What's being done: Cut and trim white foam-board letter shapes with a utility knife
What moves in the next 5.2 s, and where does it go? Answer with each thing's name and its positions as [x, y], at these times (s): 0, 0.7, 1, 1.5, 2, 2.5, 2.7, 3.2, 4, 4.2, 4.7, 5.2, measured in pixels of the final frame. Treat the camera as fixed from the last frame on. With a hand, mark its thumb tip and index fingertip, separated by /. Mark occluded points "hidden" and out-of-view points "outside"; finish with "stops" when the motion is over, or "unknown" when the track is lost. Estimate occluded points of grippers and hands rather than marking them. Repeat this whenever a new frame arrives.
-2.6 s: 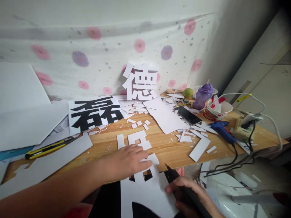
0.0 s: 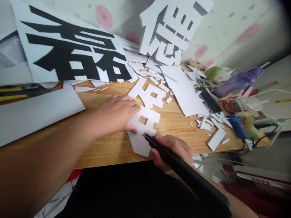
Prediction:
black utility knife: [184, 171] [180, 169] [179, 170] [178, 174] [179, 180] [179, 172] [179, 172] [177, 171] [180, 182] [191, 189] [203, 162] [227, 164]
white foam-board character with two square holes: [143, 111] [143, 111] [143, 111] [143, 111] [143, 111] [143, 111] [143, 111] [143, 111] [143, 111] [143, 111] [143, 110] [139, 119]
left hand: [138, 130]/[135, 115] [137, 131]/[142, 112] [137, 132]/[142, 112] [137, 132]/[142, 111] [137, 132]/[142, 111] [137, 131]/[143, 111] [138, 132]/[143, 111] [138, 132]/[142, 112] [138, 131]/[142, 111] [137, 130]/[142, 111] [128, 140]/[136, 119] [161, 141]/[150, 128]
right hand: [153, 150]/[155, 141] [152, 150]/[152, 142] [151, 150]/[151, 142] [152, 152]/[150, 145] [153, 155]/[151, 148] [154, 151]/[154, 143] [152, 151]/[151, 143] [151, 150]/[150, 143] [154, 157]/[152, 151] [162, 160]/[164, 153] [178, 164]/[172, 151] [204, 154]/[197, 143]

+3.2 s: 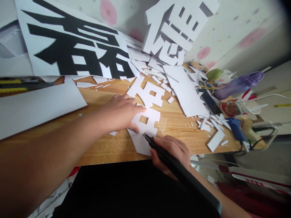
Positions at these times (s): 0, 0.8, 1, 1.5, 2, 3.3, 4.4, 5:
black utility knife: [180, 171] [183, 182] [193, 189] [204, 163] [228, 165] [200, 124] [198, 124] [199, 127]
white foam-board character with two square holes: [144, 108] [144, 108] [144, 108] [145, 109] [141, 117] [126, 121] [123, 124] [123, 124]
left hand: [139, 131]/[144, 110] [139, 129]/[143, 109] [139, 129]/[144, 110] [129, 138]/[138, 118] [162, 140]/[151, 127] [148, 145]/[158, 124] [152, 152]/[161, 126] [154, 151]/[161, 125]
right hand: [154, 149]/[153, 142] [156, 156]/[155, 150] [164, 159]/[167, 152] [181, 163]/[175, 150] [206, 155]/[199, 144] [180, 119]/[178, 112] [175, 120]/[173, 112] [176, 120]/[171, 112]

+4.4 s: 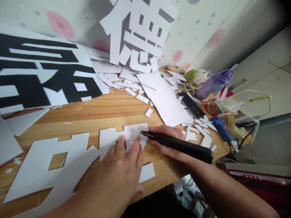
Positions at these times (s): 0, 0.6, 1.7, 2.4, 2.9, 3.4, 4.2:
black utility knife: [178, 145] [178, 152] [198, 157] [179, 144] [178, 144] [187, 154] [175, 149]
white foam-board character with two square holes: [89, 163] [89, 163] [89, 163] [89, 163] [89, 163] [89, 163] [83, 168]
left hand: [134, 187]/[143, 148] [136, 185]/[141, 148] [137, 180]/[140, 148] [139, 181]/[142, 147] [139, 180]/[141, 147] [136, 180]/[141, 148] [129, 178]/[133, 161]
right hand: [153, 143]/[149, 133] [153, 145]/[146, 136] [169, 153]/[164, 144] [153, 144]/[149, 132] [152, 143]/[148, 132] [159, 147]/[154, 138] [176, 135]/[163, 128]

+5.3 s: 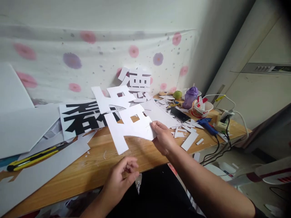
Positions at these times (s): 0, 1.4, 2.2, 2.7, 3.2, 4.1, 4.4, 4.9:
black utility knife: hidden [162, 139] [162, 139] [162, 139] [162, 139] [157, 128] [131, 127] [127, 125]
white foam-board character with two square holes: [122, 115] [127, 111] [126, 106] [124, 103] [120, 102] [114, 102] [113, 105] [115, 105]
small notched white foam offcut: hidden [132, 139] [128, 137] [123, 126] [120, 140] [177, 124] stops
left hand: [136, 169]/[137, 163] [128, 122]/[125, 119] [126, 119]/[125, 120] [123, 113]/[124, 114] unknown
right hand: [151, 121]/[152, 128] [133, 145]/[131, 132] [134, 136]/[129, 134] [129, 127]/[126, 127] [123, 139]/[124, 140] [154, 130]/[151, 123] [128, 130]/[128, 131] [123, 126]/[123, 126]

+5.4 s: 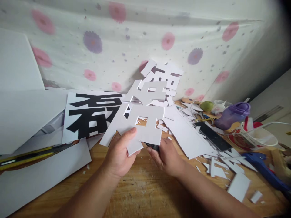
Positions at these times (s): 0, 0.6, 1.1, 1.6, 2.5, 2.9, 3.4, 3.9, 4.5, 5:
black utility knife: [153, 146] [153, 149] [159, 155] [153, 156] [153, 156] [154, 154] [161, 147] [155, 150] [154, 149] [155, 156]
white foam-board character with two square holes: [139, 110] [142, 113] [141, 107] [150, 110] [149, 112] [147, 111] [135, 110] [145, 111] [147, 113] [152, 112]
left hand: [139, 129]/[136, 127] [143, 131]/[139, 133] [139, 130]/[136, 127] [147, 133]/[143, 126] [146, 135]/[141, 126] [143, 133]/[140, 126] [134, 127]/[133, 125] [143, 130]/[140, 129] [144, 131]/[138, 140] [146, 134]/[142, 126]
right hand: [148, 148]/[147, 146] [146, 150]/[144, 148] [151, 156]/[152, 156] [151, 156]/[149, 154] [150, 153]/[146, 148] [151, 149]/[149, 146] [155, 149]/[154, 148] [153, 152]/[150, 150] [151, 152]/[147, 150] [150, 157]/[145, 154]

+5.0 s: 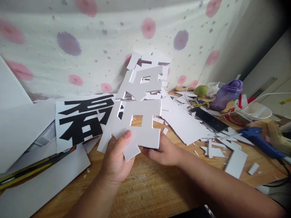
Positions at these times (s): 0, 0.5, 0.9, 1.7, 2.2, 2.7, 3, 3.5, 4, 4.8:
black utility knife: [149, 149] [153, 150] [148, 147] [148, 142] [149, 141] [149, 142] [149, 143] [148, 147] [149, 145] [148, 142]
white foam-board character with two square holes: [135, 107] [129, 104] [133, 104] [125, 106] [125, 106] [130, 106] [131, 106] [136, 106] [133, 104] [121, 99]
left hand: [131, 129]/[128, 122] [127, 127]/[123, 119] [129, 128]/[124, 116] [128, 128]/[122, 118] [126, 127]/[125, 132] [129, 129]/[128, 133] [129, 129]/[129, 132] [130, 129]/[130, 129] [129, 128]/[129, 126] [123, 127]/[117, 117]
right hand: [144, 151]/[138, 149] [148, 153]/[148, 156] [145, 146]/[141, 146] [148, 139]/[146, 141] [147, 143]/[144, 143] [144, 144]/[142, 144] [144, 145]/[142, 144] [141, 152]/[137, 152] [146, 148]/[143, 147] [150, 144]/[148, 144]

